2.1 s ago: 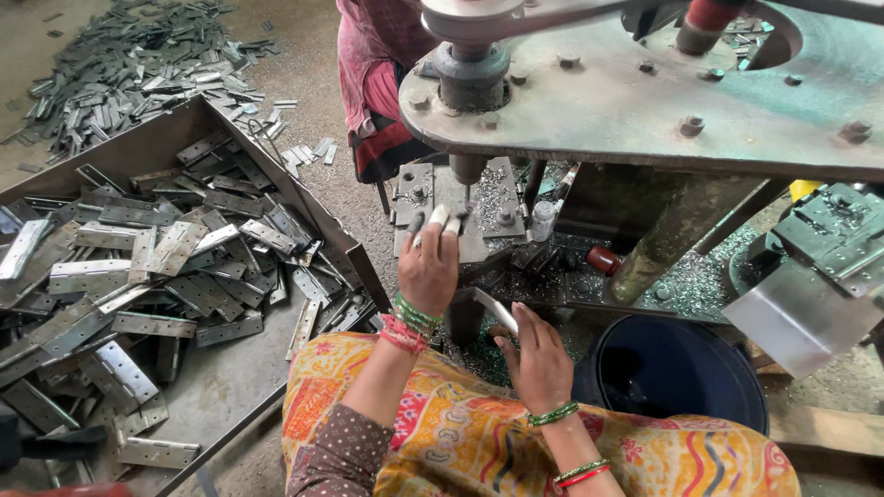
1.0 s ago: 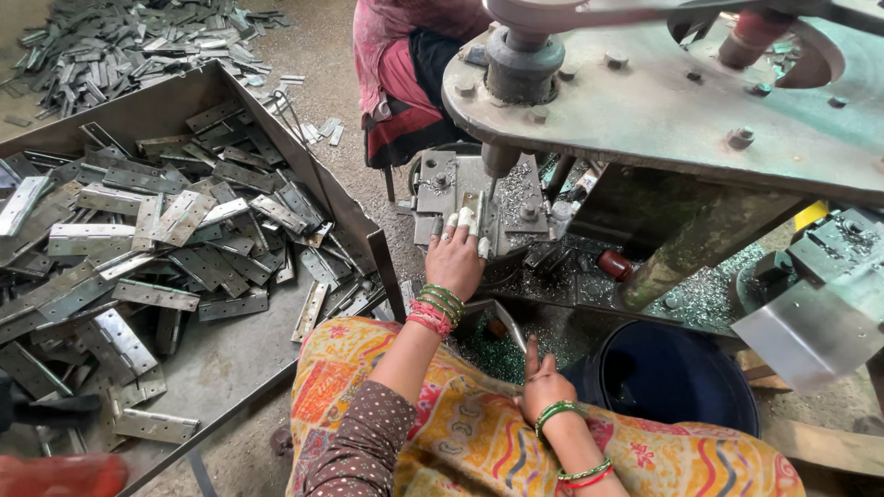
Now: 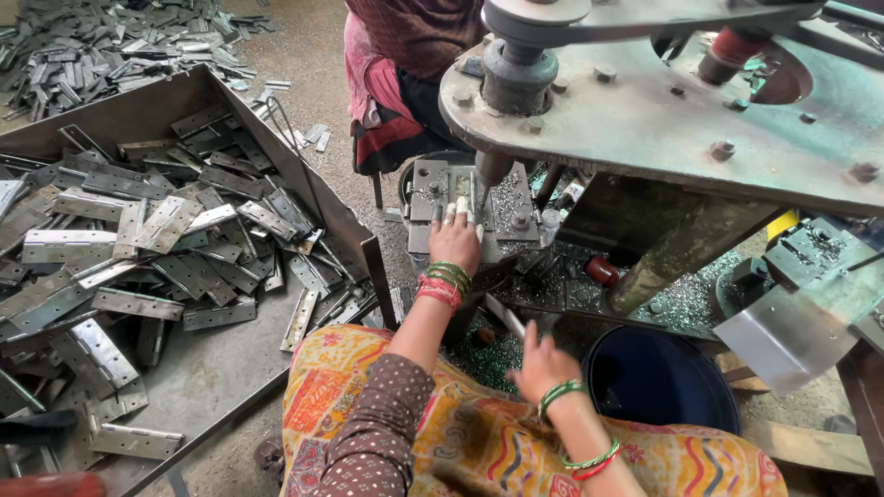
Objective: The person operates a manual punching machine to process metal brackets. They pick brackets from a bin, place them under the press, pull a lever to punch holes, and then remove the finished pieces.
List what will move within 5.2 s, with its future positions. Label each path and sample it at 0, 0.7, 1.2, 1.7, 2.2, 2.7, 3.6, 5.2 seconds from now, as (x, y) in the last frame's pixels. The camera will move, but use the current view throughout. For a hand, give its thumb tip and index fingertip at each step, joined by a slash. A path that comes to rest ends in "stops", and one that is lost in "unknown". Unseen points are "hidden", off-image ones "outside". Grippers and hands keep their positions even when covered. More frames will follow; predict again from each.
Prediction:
steel hinge bracket: (464, 195) (477, 195) (471, 189) (471, 184) (468, 186) (471, 188) (478, 175) (476, 186)
left hand: (471, 234)/(467, 227) (491, 296)/(487, 277) (466, 225)/(463, 221) (461, 211)/(460, 209) (467, 225)/(464, 224) (468, 227)/(467, 228) (475, 222)/(471, 224) (203, 303)/(184, 299)
right hand: (512, 373)/(537, 321) (513, 395)/(536, 336) (515, 360)/(534, 314) (514, 387)/(544, 328) (514, 379)/(537, 322) (513, 370)/(536, 318) (511, 395)/(537, 329) unknown

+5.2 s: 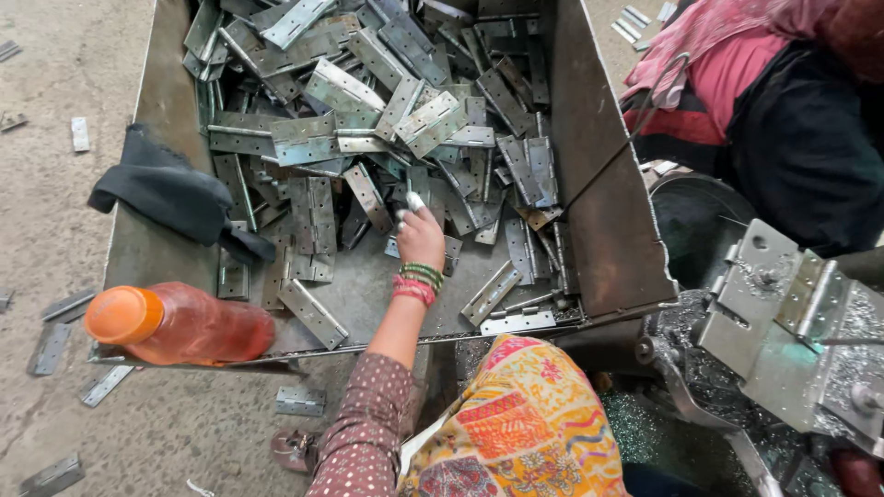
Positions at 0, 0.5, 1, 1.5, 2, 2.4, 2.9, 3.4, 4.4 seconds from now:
bent steel press lever: hidden hidden (743, 470) (775, 490) (785, 489) (719, 469) (718, 471) (733, 449) (729, 480)
steel hinge bracket: (418, 193) (422, 216) (401, 226) (748, 350) (809, 370) (817, 364) (816, 339) (816, 320) (831, 313)
bluish steel hinge bracket: (367, 197) (367, 197) (374, 203) (414, 233) stops
left hand: (420, 217)/(408, 204) (436, 234)/(407, 213) (399, 238)/(382, 217) (716, 349)/(729, 322) (775, 414)/(780, 378) (784, 410)/(786, 374) (779, 376)/(778, 353) (783, 360)/(778, 346) (795, 346)/(789, 332)

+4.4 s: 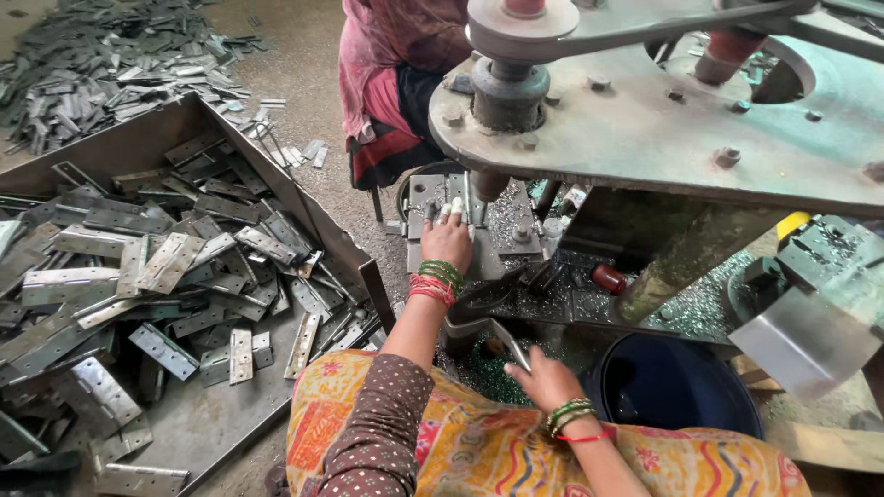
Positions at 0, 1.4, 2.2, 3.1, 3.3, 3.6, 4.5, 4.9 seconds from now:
bent steel press lever: (508, 342) (501, 329) (506, 343) (507, 329) (505, 324) (507, 350) (501, 336) (494, 340)
steel hinge bracket: (466, 200) (465, 248) (465, 221) (467, 206) (462, 201) (453, 200) stops
steel hinge bracket: (242, 355) (242, 355) (242, 355) (242, 355) (242, 355) (242, 355) (244, 357) (250, 330)
left hand: (464, 233)/(462, 227) (468, 279)/(459, 262) (469, 256)/(461, 245) (466, 253)/(463, 248) (463, 242)/(462, 238) (459, 260)/(458, 255) (227, 383)/(225, 376) (228, 342)/(213, 333)
right hand: (512, 365)/(531, 360) (519, 332)/(538, 319) (510, 367)/(526, 363) (512, 358)/(532, 346) (512, 353)/(532, 347) (509, 374)/(527, 370) (506, 362)/(524, 343) (500, 365)/(514, 350)

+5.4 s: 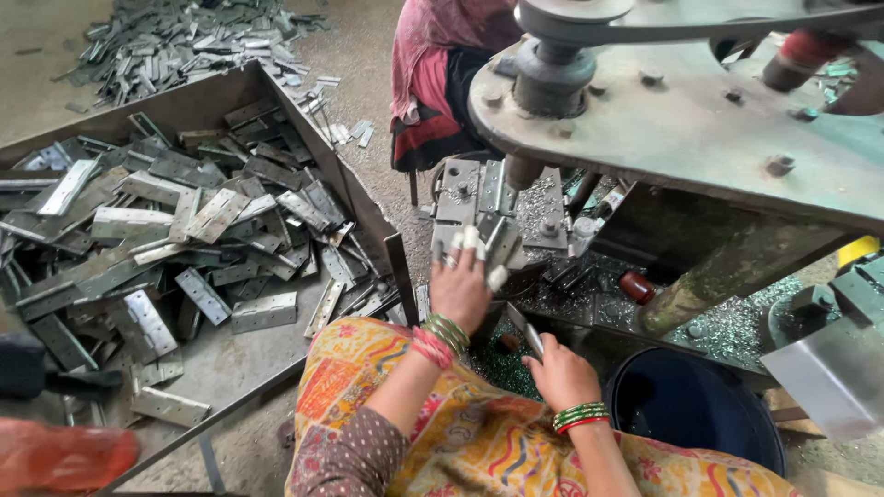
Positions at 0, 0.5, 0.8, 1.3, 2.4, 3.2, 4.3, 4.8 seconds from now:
steel hinge bracket: (495, 244) (499, 251) (495, 234) (491, 229) (500, 197) (506, 196) hidden hidden
left hand: (492, 274)/(477, 244) (497, 273)/(490, 260) (495, 248)/(489, 234) (491, 260)/(484, 248) (494, 242)/(490, 234) (497, 236)/(495, 231) unknown
right hand: (526, 358)/(545, 345) (523, 361)/(543, 350) (522, 360)/(543, 350) (520, 365)/(540, 363) (533, 357)/(549, 353) (530, 351)/(551, 346) (620, 385)/(637, 388) unknown

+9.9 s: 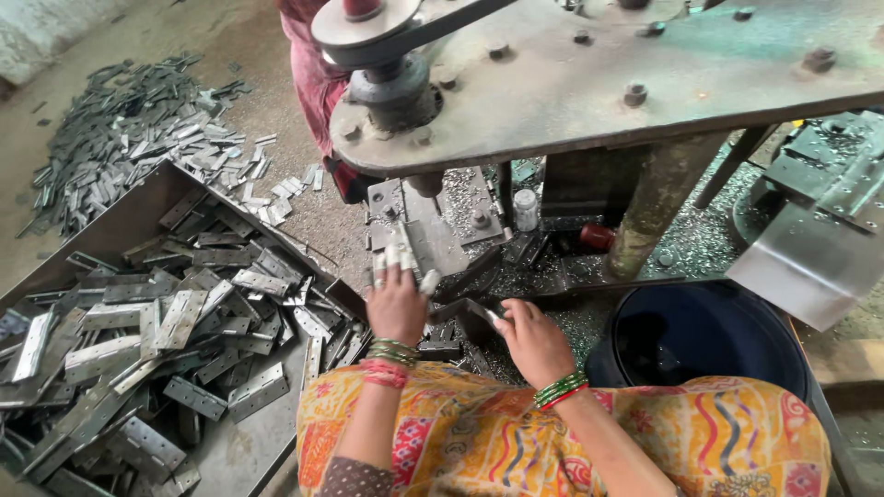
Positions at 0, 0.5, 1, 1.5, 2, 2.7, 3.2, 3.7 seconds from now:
bent steel press lever: (483, 312) (500, 328) (505, 330) (496, 309) (500, 312) (504, 310) (523, 308) hidden
steel hinge bracket: (402, 253) (435, 237) (436, 232) (439, 223) (435, 207) (436, 199) (406, 213) hidden
left hand: (432, 282)/(404, 265) (454, 276)/(435, 257) (451, 276)/(437, 259) (445, 259)/(438, 247) (447, 248)/(441, 239) (445, 237)/(443, 234) (430, 306)/(419, 289) outside
right hand: (500, 320)/(508, 305) (507, 352)/(529, 346) (514, 352)/(529, 341) (512, 336)/(529, 326) (514, 340)/(531, 327) (518, 338)/(535, 326) (534, 340)/(552, 328) unknown

